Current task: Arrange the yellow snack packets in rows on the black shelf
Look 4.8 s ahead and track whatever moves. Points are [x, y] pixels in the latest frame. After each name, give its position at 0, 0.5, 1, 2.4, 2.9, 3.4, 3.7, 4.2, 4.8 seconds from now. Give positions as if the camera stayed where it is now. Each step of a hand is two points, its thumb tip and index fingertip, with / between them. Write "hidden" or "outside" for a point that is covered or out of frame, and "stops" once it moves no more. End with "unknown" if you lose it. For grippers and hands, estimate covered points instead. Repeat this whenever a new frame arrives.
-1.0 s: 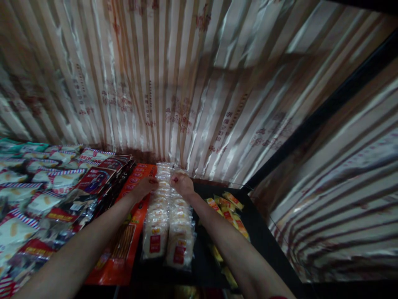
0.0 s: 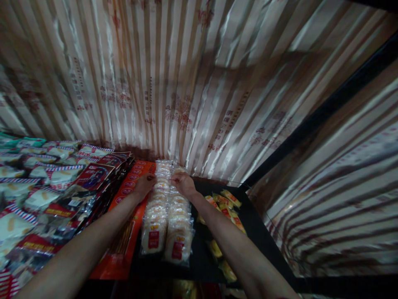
left hand: [157, 180]/[157, 180] [156, 186]/[157, 188] [154, 183]/[154, 183] [152, 190]/[151, 189] unknown
right hand: [171, 181]/[172, 183] [171, 181]/[171, 180] [167, 185]/[168, 186] [167, 189]/[168, 190] [167, 189]/[167, 189] [166, 194]/[166, 194] [167, 192]/[167, 193] [164, 195]/[166, 196] [165, 199]/[166, 200]

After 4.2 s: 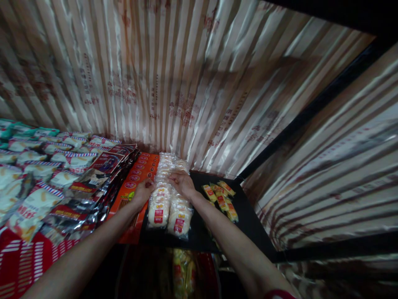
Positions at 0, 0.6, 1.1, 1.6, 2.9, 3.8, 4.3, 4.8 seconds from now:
left hand: [157, 185]/[154, 186] [156, 194]/[151, 195] [156, 193]/[154, 193] [153, 202]/[150, 202] [182, 156]/[182, 159] [179, 157]/[178, 158] [177, 160]/[178, 162] [181, 159]/[180, 161]
right hand: [169, 181]/[170, 183] [169, 185]/[170, 186] [166, 191]/[167, 190] [167, 190]/[168, 192] [191, 163]/[189, 163] [187, 162]/[187, 163] stops

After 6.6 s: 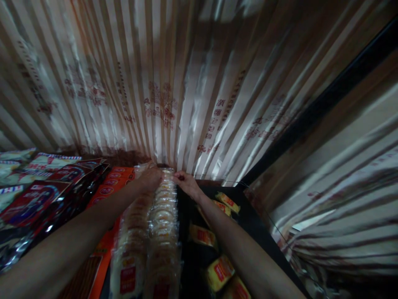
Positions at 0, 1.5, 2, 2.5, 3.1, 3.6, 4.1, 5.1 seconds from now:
row of clear-wrapped white rice cracker packets: [164, 223] [164, 228] [163, 227] [163, 227] [163, 227] [162, 229] stops
left hand: [160, 179]/[161, 183] [159, 192]/[158, 194] [160, 191]/[157, 194] [156, 189]/[155, 193] [154, 196]/[154, 199] [154, 195]/[154, 200] [155, 205]/[152, 208] [151, 213]/[150, 216]
right hand: [172, 178]/[173, 178] [172, 184]/[175, 187] [173, 191]/[174, 193] [173, 190]/[176, 193] [173, 196]/[174, 199] [172, 204]/[176, 206] [172, 202]/[171, 204] [176, 212]/[174, 214]

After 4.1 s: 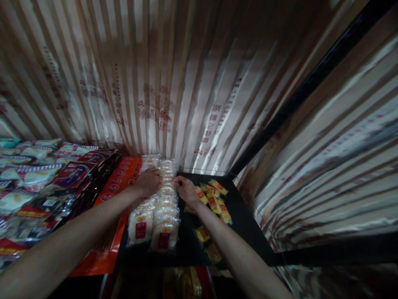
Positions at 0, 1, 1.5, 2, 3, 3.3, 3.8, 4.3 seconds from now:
left hand: [161, 183]/[159, 185] [158, 188]/[157, 191] [157, 186]/[156, 189] [157, 187]/[156, 189] [158, 193]/[157, 194] [160, 197]/[159, 197] [159, 200]/[156, 201] [159, 204]/[157, 205]
right hand: [173, 183]/[172, 184] [177, 190]/[175, 192] [173, 195]/[176, 196] [176, 197]/[174, 198] [175, 204]/[175, 205] [177, 200]/[175, 202] [177, 202]/[178, 204] [175, 207]/[176, 209]

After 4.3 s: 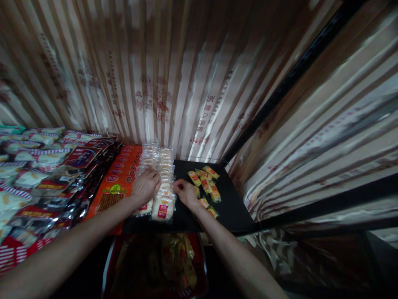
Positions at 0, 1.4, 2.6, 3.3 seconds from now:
left hand: [159, 182]/[158, 183] [160, 225]/[167, 213] [166, 240]/[167, 220] [173, 245]/[173, 226]
right hand: [173, 186]/[174, 188] [181, 205]/[179, 203] [171, 226]/[170, 209] [219, 242]/[210, 233]

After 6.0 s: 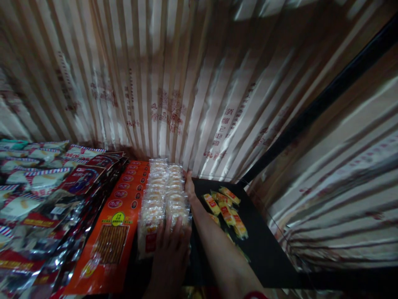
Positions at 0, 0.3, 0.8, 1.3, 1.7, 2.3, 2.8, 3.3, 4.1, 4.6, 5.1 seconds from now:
row of clear-wrapped white rice cracker packets: [154, 206] [154, 206] [154, 206] [154, 200] [153, 201] [151, 200] [150, 201] [148, 199] [150, 200] [152, 199] [155, 202]
row of clear-wrapped white rice cracker packets: [177, 205] [176, 204] [174, 202] [173, 209] [172, 210] [169, 209] [168, 209] [170, 209] [171, 210] [172, 210] [174, 210]
left hand: [191, 248]/[191, 228] [189, 246]/[190, 227] [189, 254]/[188, 228] [172, 241]/[168, 220] [168, 241]/[163, 217] [166, 241]/[160, 217] [165, 239]/[159, 217] [160, 233]/[154, 211] [157, 227]/[154, 207] [161, 229]/[156, 208] [169, 236]/[167, 216]

